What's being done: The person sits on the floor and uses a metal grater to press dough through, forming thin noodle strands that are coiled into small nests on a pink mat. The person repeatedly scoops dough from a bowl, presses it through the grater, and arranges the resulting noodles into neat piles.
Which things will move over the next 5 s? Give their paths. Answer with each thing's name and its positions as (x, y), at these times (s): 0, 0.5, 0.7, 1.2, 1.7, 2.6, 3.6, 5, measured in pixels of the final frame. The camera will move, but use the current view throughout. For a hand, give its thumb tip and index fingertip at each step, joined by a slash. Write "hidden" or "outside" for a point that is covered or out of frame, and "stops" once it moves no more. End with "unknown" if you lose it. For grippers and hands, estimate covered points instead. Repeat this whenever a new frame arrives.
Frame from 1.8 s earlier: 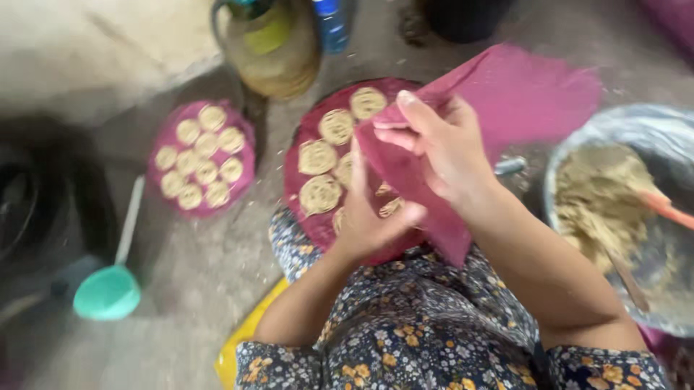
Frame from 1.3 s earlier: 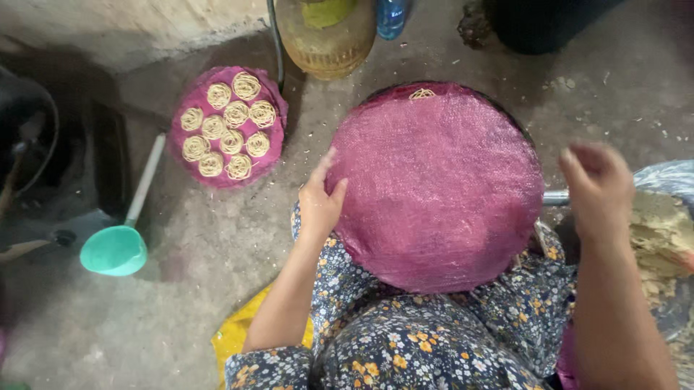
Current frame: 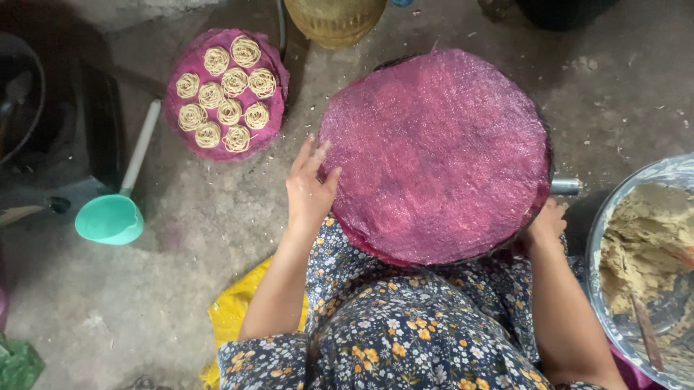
noodle press half with metal cylinder: (564, 187) (651, 172) (556, 179) (481, 210) (476, 203) (482, 238) (540, 189) (327, 224)
wooden press plunger with handles: hidden (689, 169) (636, 171) (533, 196) (534, 206) (542, 252) (595, 210) (291, 209)
loosely coiled noodle nest: hidden hidden hidden hidden (436, 232) (436, 232) (450, 231) (440, 230)
left hand: (338, 171)/(327, 142) (387, 142)/(376, 100) (417, 28)/(522, 25) (377, 45)/(437, 75) (362, 49)/(409, 95) (382, 76)/(428, 131) (438, 233)/(444, 191) (354, 196)/(343, 171)
right hand: (517, 197)/(537, 188) (670, 225)/(639, 199) (633, 297)/(581, 241) (588, 255)/(541, 254) (594, 277)/(567, 257) (605, 338)/(578, 299) (614, 310)/(587, 277) (462, 235)/(462, 222)

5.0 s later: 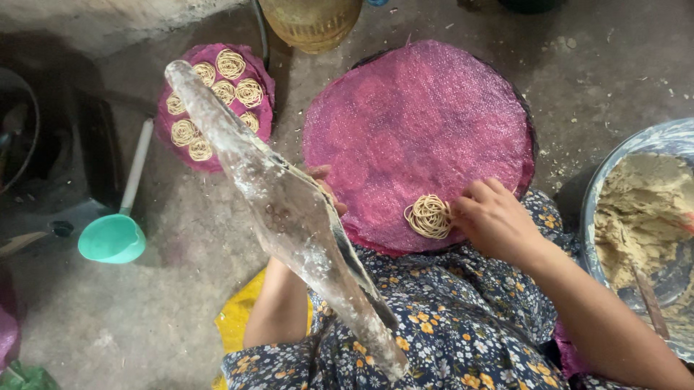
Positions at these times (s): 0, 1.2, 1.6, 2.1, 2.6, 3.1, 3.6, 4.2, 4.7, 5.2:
noodle press half with metal cylinder: (320, 222) (324, 228) (363, 194) (453, 206) (452, 196) (459, 207) (451, 229) (475, 207) (505, 162) (440, 131)
wooden press plunger with handles: (284, 211) (292, 215) (379, 189) (490, 196) (483, 192) (507, 212) (494, 230) (519, 214) (552, 171) (477, 120)
loosely coiled noodle nest: (429, 217) (445, 221) hidden hidden hidden hidden hidden hidden hidden hidden
round coiled noodle nest: hidden hidden hidden hidden hidden (421, 224) (421, 224) (438, 215) stops
left hand: (345, 192)/(332, 170) (350, 201)/(342, 179) (386, 196)/(379, 170) (331, 47)/(401, 21) (339, 66)/(389, 35) (372, 83)/(388, 31) (352, 98)/(363, 50) (465, 188)/(473, 176) (449, 210)/(448, 188) (471, 136)/(475, 115)
right hand: (455, 221)/(455, 209) (453, 229)/(458, 218) (612, 231)/(651, 196) (486, 197)/(467, 201) (542, 226)/(534, 254) (583, 260)/(573, 265) (565, 276)/(552, 252) (572, 282)/(559, 268) (594, 256)/(575, 259) (528, 196)/(502, 210)

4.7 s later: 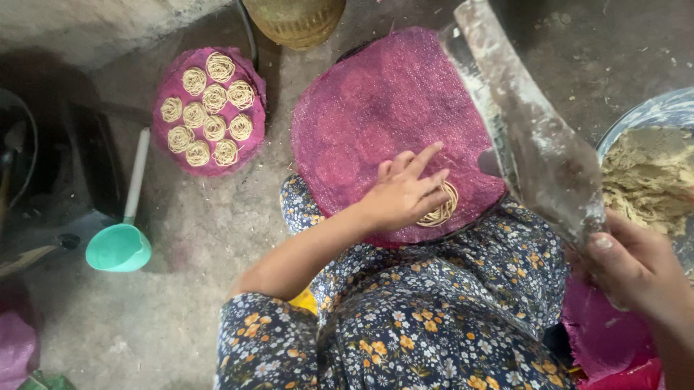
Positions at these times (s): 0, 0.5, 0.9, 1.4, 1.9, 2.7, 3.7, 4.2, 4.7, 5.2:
noodle press half with metal cylinder: (499, 146) (426, 119) (506, 165) (421, 165) (410, 142) (339, 48) (374, 111) (389, 114) (392, 125) (387, 127)
wooden press plunger with handles: (548, 152) (463, 105) (452, 97) (676, 228) (680, 155) (688, 79) (602, 77) (628, 25) (624, 37) (627, 36)
left hand: (444, 199)/(443, 176) (458, 122)/(461, 100) (504, 147)/(502, 134) (422, 191)/(418, 171) (436, 152)/(447, 115) (320, 28)/outside (416, 122)/(438, 40) (403, 94)/(428, 76) (405, 103)/(431, 87) (403, 110)/(429, 91)
right hand: (594, 236)/(576, 240) (519, 180)/(496, 195) (477, 135)/(494, 71) (670, 101)/outside outside outside outside (469, 163)/(504, 79) (447, 159)/(485, 105) (457, 162)/(496, 71)

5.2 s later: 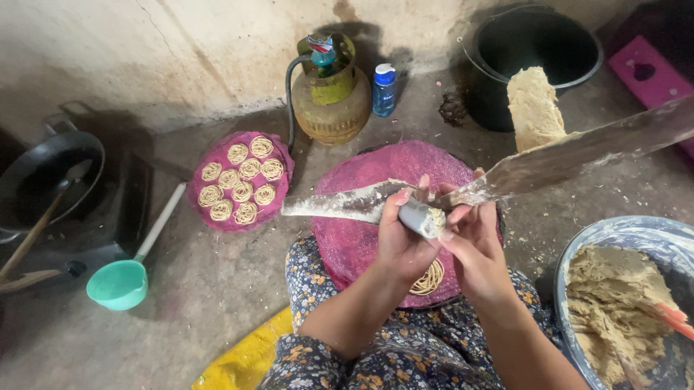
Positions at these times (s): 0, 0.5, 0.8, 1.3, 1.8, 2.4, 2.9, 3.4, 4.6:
noodle press half with metal cylinder: (393, 203) (394, 208) (390, 206) (389, 210) (389, 211) (389, 211) (393, 211) (389, 212) (336, 195)
wooden press plunger with handles: (558, 163) (566, 182) (559, 174) (556, 186) (552, 179) (554, 180) (556, 181) (548, 179) (459, 178)
left hand: (406, 191)/(426, 181) (409, 198)/(432, 186) (405, 197)/(425, 187) (401, 202)/(415, 193) (401, 201)/(421, 193) (401, 200)/(421, 191) (407, 205)/(428, 192) (404, 202)/(423, 192) (348, 176)/(365, 168)
right hand: (445, 235)/(475, 174) (447, 227)/(475, 177) (443, 237)/(467, 179) (446, 224)/(462, 182) (432, 239)/(457, 184) (429, 246)/(462, 180) (429, 238)/(469, 180) (423, 240)/(462, 179) (676, 291)/(681, 287)

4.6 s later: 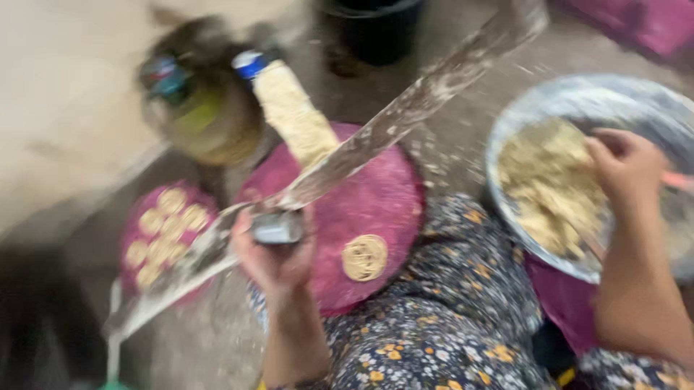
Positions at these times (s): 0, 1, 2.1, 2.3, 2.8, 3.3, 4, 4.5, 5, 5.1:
noodle press half with metal cylinder: (241, 236) (360, 206) (423, 163) (459, 180) (464, 176) (465, 179) (410, 170) (469, 184) (450, 181) (431, 166)
wooden press plunger with handles: (352, 152) (434, 202) (461, 206) (493, 204) (444, 246) (442, 244) (448, 241) (441, 250) (437, 251) (430, 237)
wooden dough spatula: (589, 242) (611, 249) (661, 177) (616, 180) (553, 221) (609, 222) (587, 196) (628, 191) (614, 234) (553, 186)
scoop of yellow dough: hidden (544, 238) (568, 144) (513, 153) (471, 166) (481, 165) (423, 150) (481, 170) (449, 169) (427, 152)
left hand: (242, 209)/(254, 193) (386, 186)/(385, 157) (439, 170)/(439, 147) (466, 185)/(471, 157) (460, 187)/(461, 156) (456, 182)/(452, 151) (432, 172)/(431, 138) (460, 188)/(458, 163) (446, 183)/(439, 158) (425, 166)/(420, 148)
right hand: (592, 144)/(596, 137) (617, 266)/(604, 264) (684, 217)/(655, 184) (630, 204)/(605, 176) (568, 200)/(517, 172) (665, 200)/(635, 159) (633, 163)/(646, 124) (667, 150)/(654, 124) (547, 189)/(518, 160) (637, 177)/(578, 145)

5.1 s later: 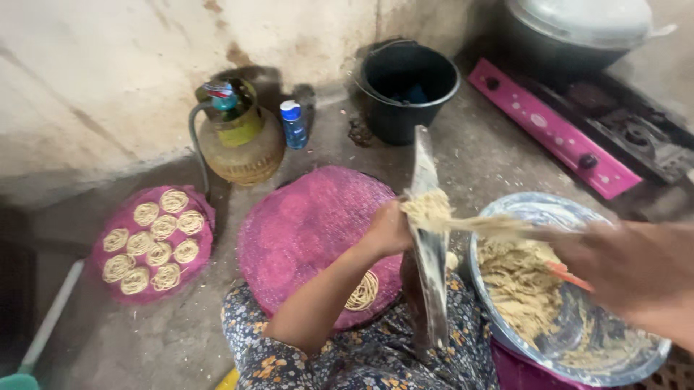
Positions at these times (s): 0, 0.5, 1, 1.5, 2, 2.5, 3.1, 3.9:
noodle press half with metal cylinder: (428, 225) (412, 210) (412, 214) (405, 206) (343, 184) (316, 249) (264, 298) (311, 292)
wooden press plunger with handles: (414, 287) (416, 258) (413, 273) (425, 287) (403, 266) (456, 274) (453, 225) (458, 220)
wooden dough spatula: (531, 232) (492, 247) (493, 255) (503, 252) (564, 273) hidden hidden hidden
scoop of yellow dough: (429, 211) (413, 199) (413, 201) (406, 202) (343, 182) (314, 249) (266, 301) (313, 293)
left hand: (424, 224)/(422, 210) (418, 204)/(413, 185) (419, 215)/(414, 194) (416, 224)/(418, 204) (376, 195)/(374, 171) (325, 276)/(345, 227) (265, 327)/(292, 245) (323, 308)/(329, 275)
right hand: (586, 263)/(545, 232) (515, 276)/(514, 258) (503, 270)/(503, 263) (512, 266)/(508, 255) (572, 286)/(578, 265) (466, 295)/(435, 254) (442, 248)/(455, 193) (442, 243)/(460, 187)

